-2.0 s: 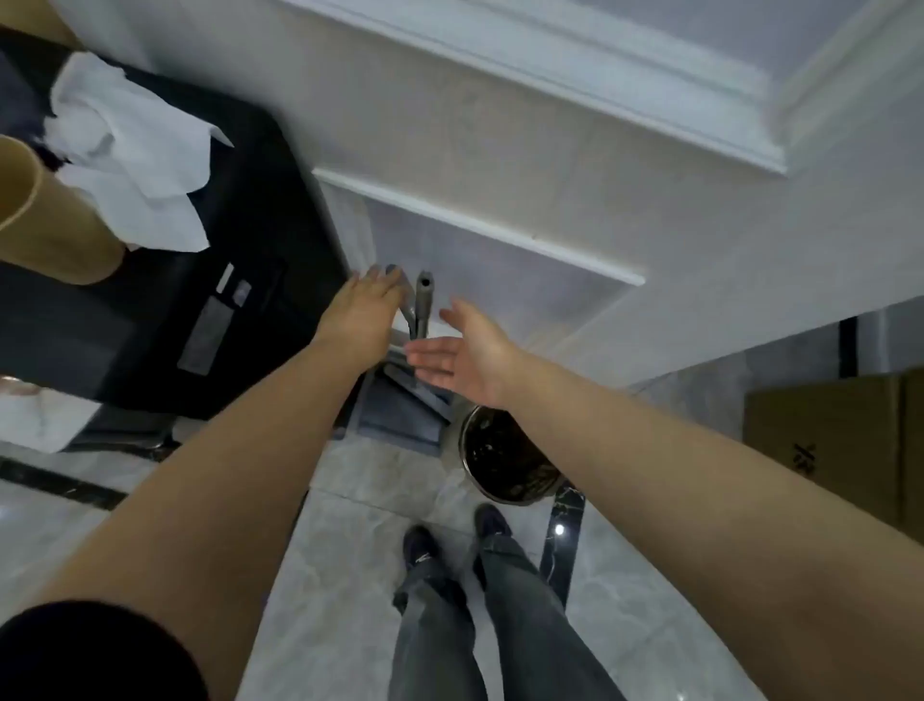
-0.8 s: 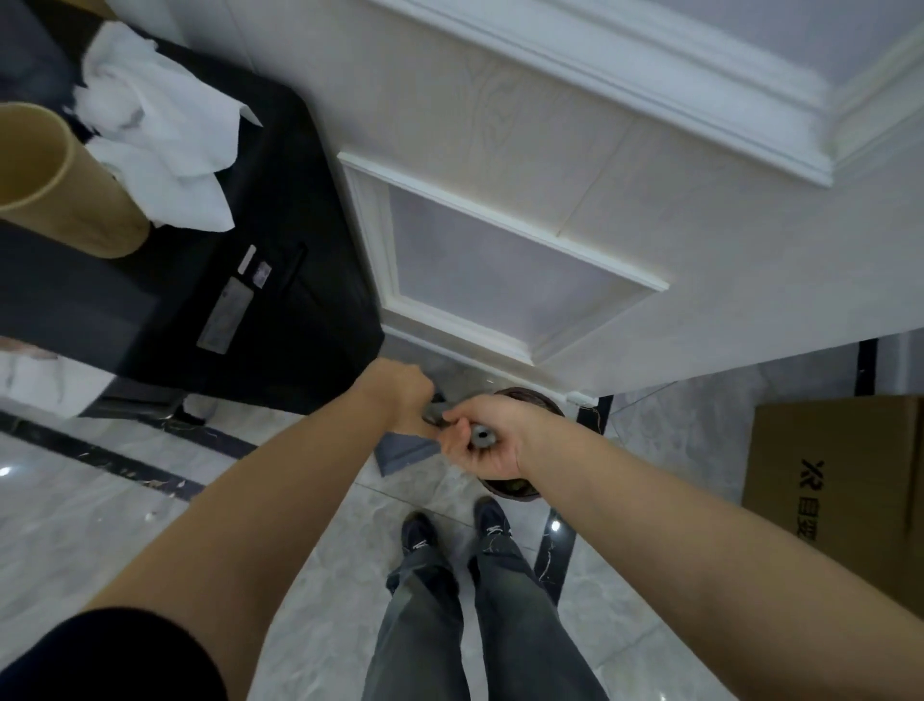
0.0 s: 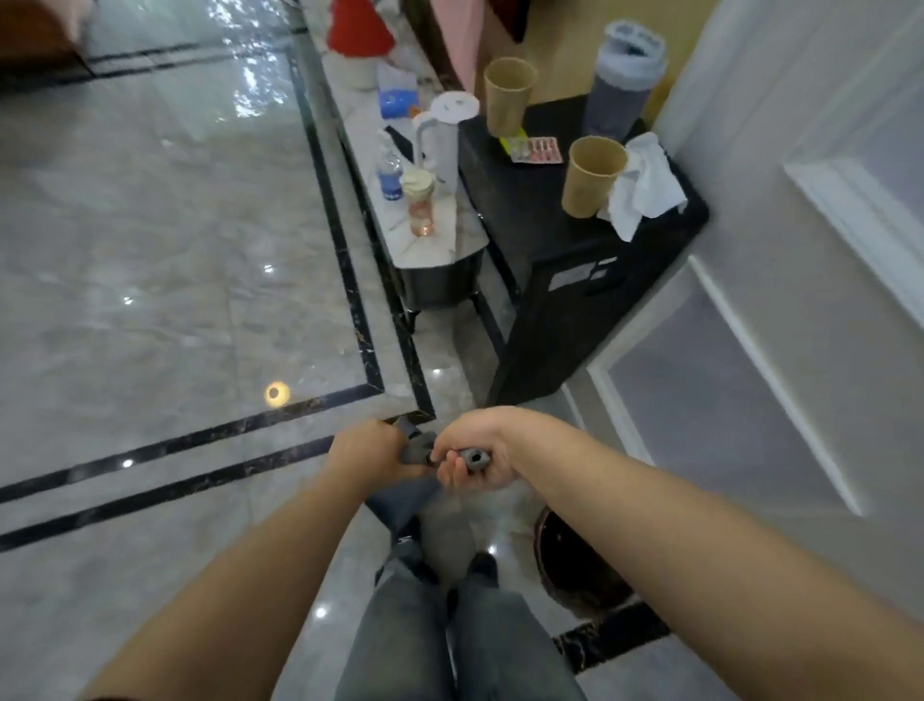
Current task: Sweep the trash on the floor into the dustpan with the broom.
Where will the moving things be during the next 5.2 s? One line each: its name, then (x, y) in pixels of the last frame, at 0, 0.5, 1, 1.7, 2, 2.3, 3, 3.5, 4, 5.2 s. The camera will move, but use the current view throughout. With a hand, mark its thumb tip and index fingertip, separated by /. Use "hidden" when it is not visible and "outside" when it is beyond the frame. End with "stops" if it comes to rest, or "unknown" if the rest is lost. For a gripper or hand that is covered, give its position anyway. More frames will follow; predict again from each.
gray long-handled broom: (433, 454) (229, 531) (72, 553) (198, 364) (233, 316) (248, 291) (200, 423) (225, 363) (228, 429) (117, 571)
gray long-handled dustpan: (400, 497) (221, 588) (73, 606) (92, 498) (140, 431) (167, 392) (161, 404) (131, 441) (139, 457) (41, 595)
left hand: (435, 462)/(399, 445) (243, 533)/(196, 561) (11, 576)/(11, 625) (67, 496)/(84, 525) (110, 445)/(127, 465) (144, 411)/(166, 427) (160, 425)/(176, 445) (121, 463)/(139, 489) (130, 477)/(139, 501) outside/(29, 667)
right hand: (439, 464)/(439, 466) (243, 535)/(236, 547) (125, 513)/(134, 516) (243, 370)/(246, 370) (265, 319)/(273, 323) (267, 297)/(280, 296) (248, 430)/(247, 440) (267, 370)/(270, 376) (242, 471)/(260, 470) (162, 592)/(163, 602)

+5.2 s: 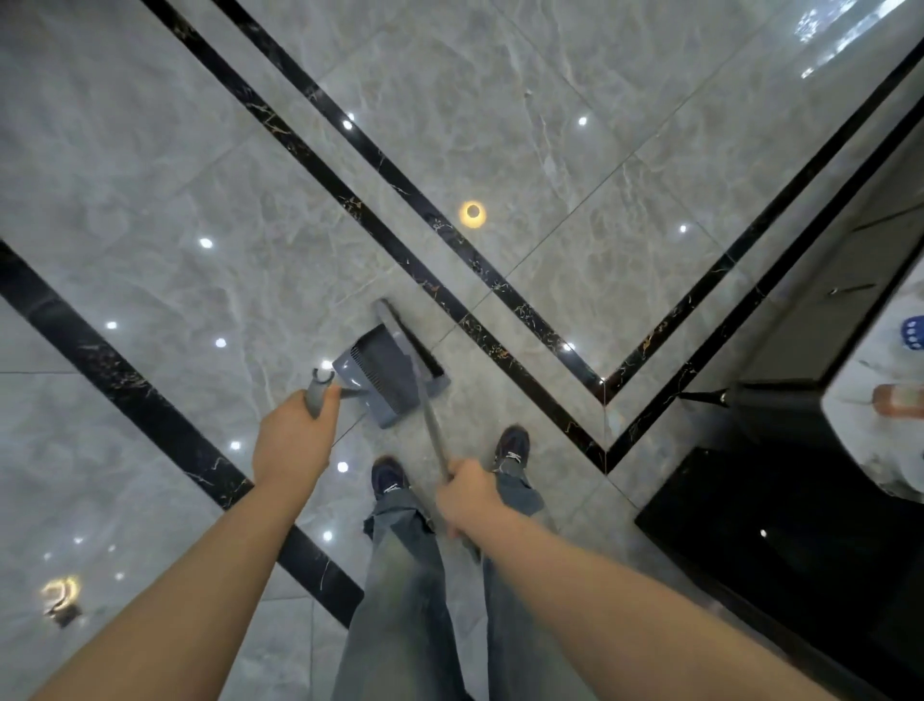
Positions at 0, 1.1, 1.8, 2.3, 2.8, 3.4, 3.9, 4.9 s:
gray long-handled broom: (426, 405) (367, 342) (314, 362) (363, 318) (618, 307) (781, 337) (684, 302) (676, 133)
gray long-handled dustpan: (387, 373) (287, 325) (263, 326) (277, 313) (481, 267) (657, 261) (678, 247) (573, 64)
left hand: (332, 378)/(327, 418) (222, 306)/(224, 340) (222, 309)/(228, 342) (229, 294)/(234, 337) (456, 232)/(427, 262) (657, 222)/(619, 242) (656, 221)/(626, 236) (540, 15)/(514, 50)
right hand: (443, 487)/(433, 491) (388, 405)/(392, 396) (347, 389)/(351, 396) (416, 379)/(413, 371) (623, 365)/(611, 373) (767, 382)/(757, 390) (659, 352)/(650, 356) (664, 185)/(658, 181)

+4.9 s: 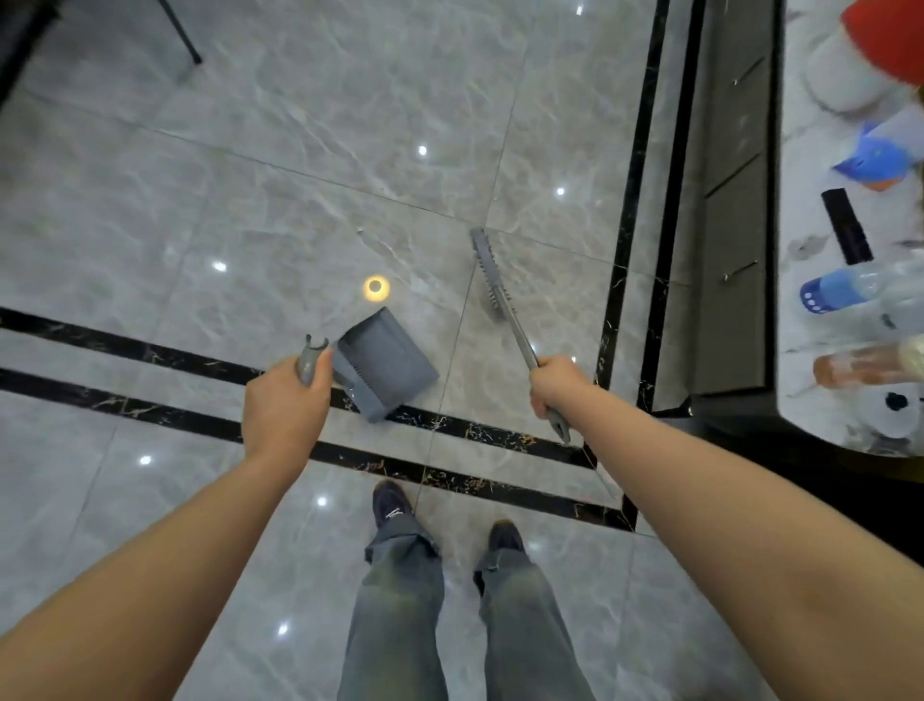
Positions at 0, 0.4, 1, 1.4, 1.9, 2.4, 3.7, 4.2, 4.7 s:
gray long-handled broom: (515, 327) (358, 389) (358, 259) (362, 169) (258, 284) (273, 140) (93, 150) (300, 54) (338, 96)
gray long-handled dustpan: (381, 364) (304, 352) (176, 328) (203, 250) (199, 211) (141, 202) outside (127, 57) (305, 37)
left hand: (321, 350)/(315, 393) (271, 321)/(269, 362) (91, 286)/(105, 333) (95, 220)/(121, 267) (98, 197)/(120, 241) outside/(25, 257) outside (76, 14)/(76, 55) outside/(252, 30)
right hand: (534, 380)/(526, 382) (391, 457)/(381, 452) (405, 301)/(400, 305) (389, 212)/(394, 215) (317, 330)/(315, 325) (328, 171)/(329, 183) (135, 193)/(146, 204) (319, 107)/(306, 97) (331, 150)/(324, 145)

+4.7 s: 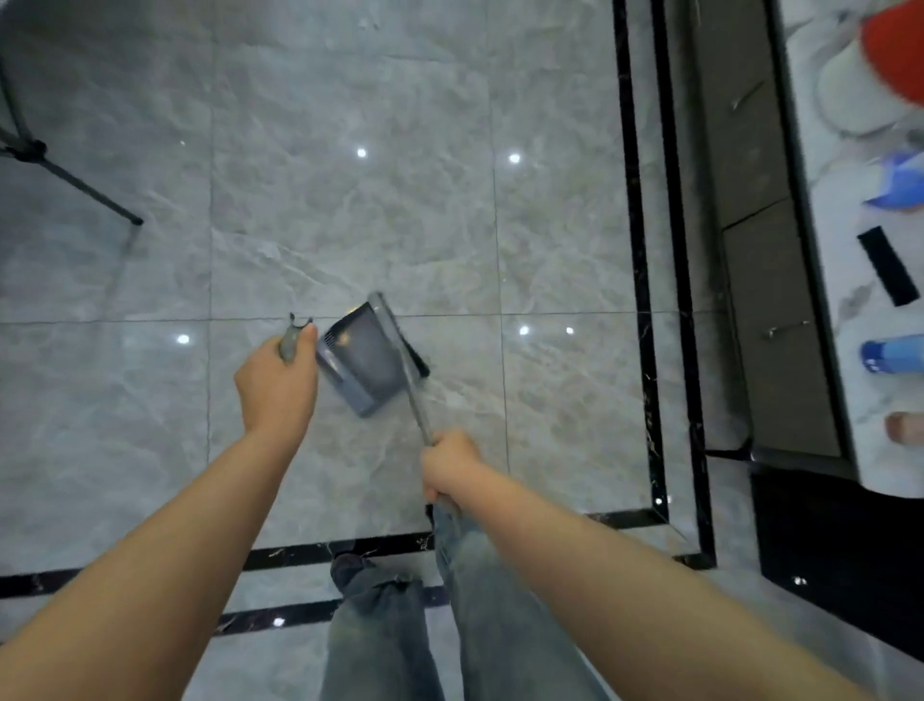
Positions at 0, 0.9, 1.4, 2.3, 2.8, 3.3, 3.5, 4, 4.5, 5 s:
gray long-handled broom: (411, 390) (744, 354) (691, 361) (743, 324) (824, 304) (728, 269) (688, 256) (725, 140) (716, 62) (605, 88)
gray long-handled dustpan: (368, 358) (625, 301) (644, 302) (690, 231) (746, 212) (767, 190) (760, 180) (711, 86) (593, 28) outside
left hand: (303, 323)/(307, 372) (603, 248)/(567, 276) (632, 258)/(592, 282) (698, 166)/(652, 195) (733, 160)/(694, 187) (761, 183)/(732, 203) (749, 173)/(728, 189) (674, 43)/(648, 88) outside/(533, 19) outside
right hand: (429, 465)/(422, 465) (745, 412)/(741, 395) (659, 409)/(653, 405) (729, 369)/(717, 364) (804, 346)/(802, 344) (717, 310)/(708, 312) (694, 315)/(679, 310) (753, 207)/(726, 193) (713, 118)/(724, 113) (619, 136)/(603, 142)

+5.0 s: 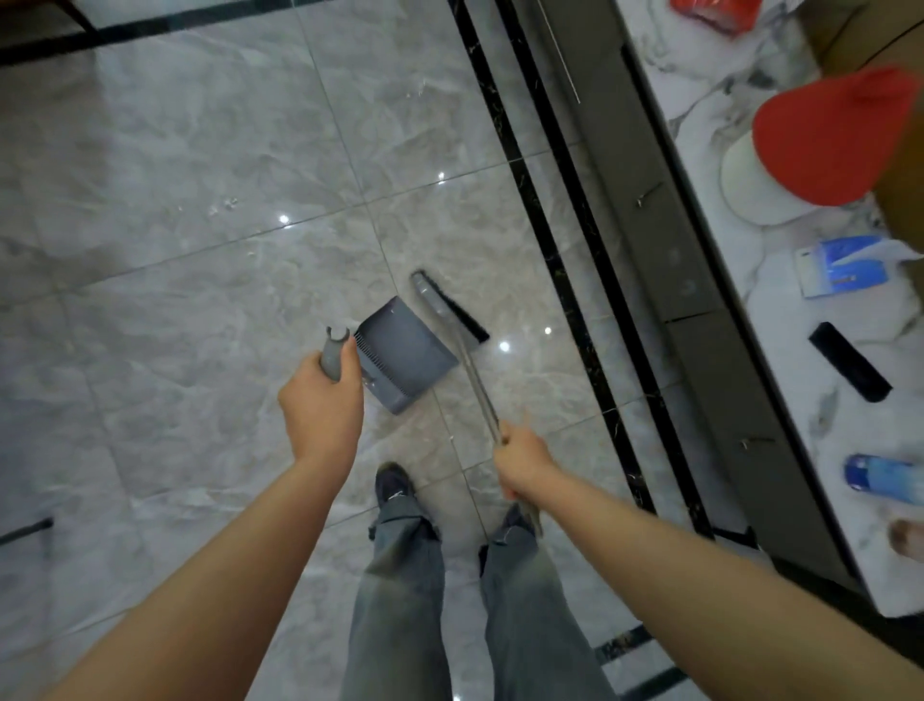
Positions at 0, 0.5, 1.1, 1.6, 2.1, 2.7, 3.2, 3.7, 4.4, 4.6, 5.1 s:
gray long-handled broom: (474, 376) (471, 368) (640, 219) (646, 163) (514, 251) (422, 169) (217, 116) (92, 145) outside outside outside
gray long-handled dustpan: (401, 354) (391, 351) (476, 249) (516, 185) (498, 201) (303, 223) (36, 248) outside outside outside outside
left hand: (346, 337)/(347, 377) (344, 357)/(341, 389) (407, 264)/(407, 289) (451, 188)/(460, 205) (429, 221)/(444, 229) (182, 201)/(200, 251) outside outside outside outside outside
right hand: (504, 446)/(490, 447) (535, 444)/(507, 434) (656, 272)/(652, 267) (658, 214)/(653, 218) (565, 307)/(539, 318) (485, 203)/(473, 203) (264, 137)/(266, 141) (145, 173)/(157, 184) (84, 222)/(85, 245) (29, 132)/(27, 147) outside

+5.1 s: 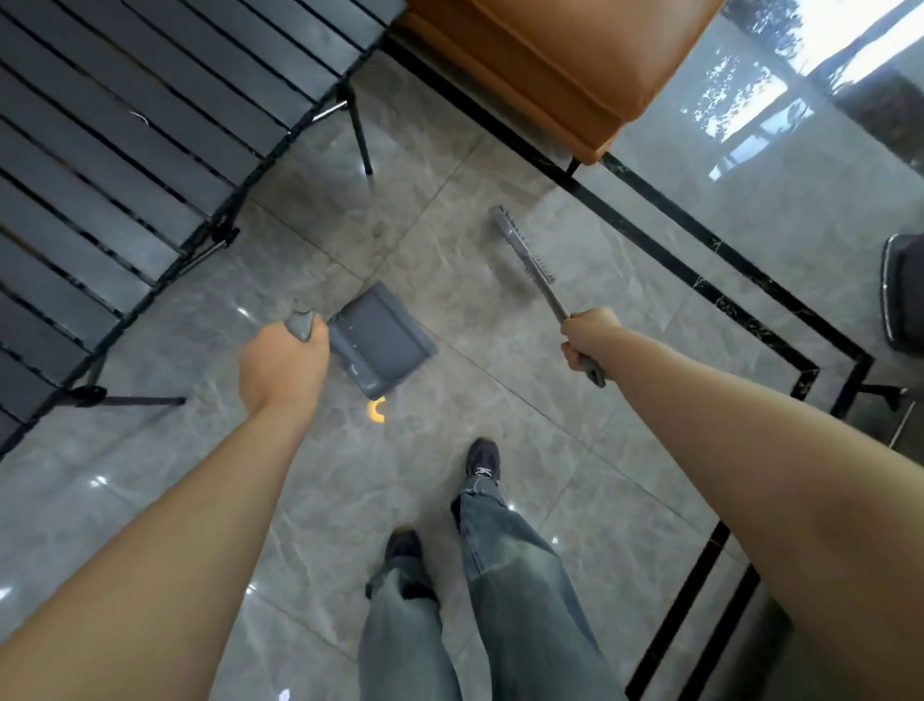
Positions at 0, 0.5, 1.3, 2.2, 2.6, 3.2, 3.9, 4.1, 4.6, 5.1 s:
gray long-handled broom: (546, 290) (413, 379) (614, 267) (503, 265) (516, 177) (558, 87) (450, 130) (510, 137) (708, 198) (833, 255)
gray long-handled dustpan: (378, 341) (386, 322) (478, 272) (498, 209) (455, 143) (459, 92) (451, 91) (468, 93) (596, 115) (727, 166)
left hand: (303, 315)/(303, 352) (290, 285)/(272, 320) (422, 224)/(390, 255) (474, 182)/(449, 210) (420, 77)/(395, 114) (380, 35)/(358, 76) (378, 44)/(372, 77) (402, 48)/(391, 82) (558, 58)/(522, 87) (703, 112)/(677, 130)
right hand: (566, 328)/(566, 335) (457, 442)/(448, 440) (632, 313)/(621, 311) (522, 336)/(509, 327) (556, 239)/(543, 239) (577, 137)/(572, 150) (479, 193)/(465, 206) (539, 200)/(526, 206) (699, 248)/(696, 243) (820, 295)/(809, 289)

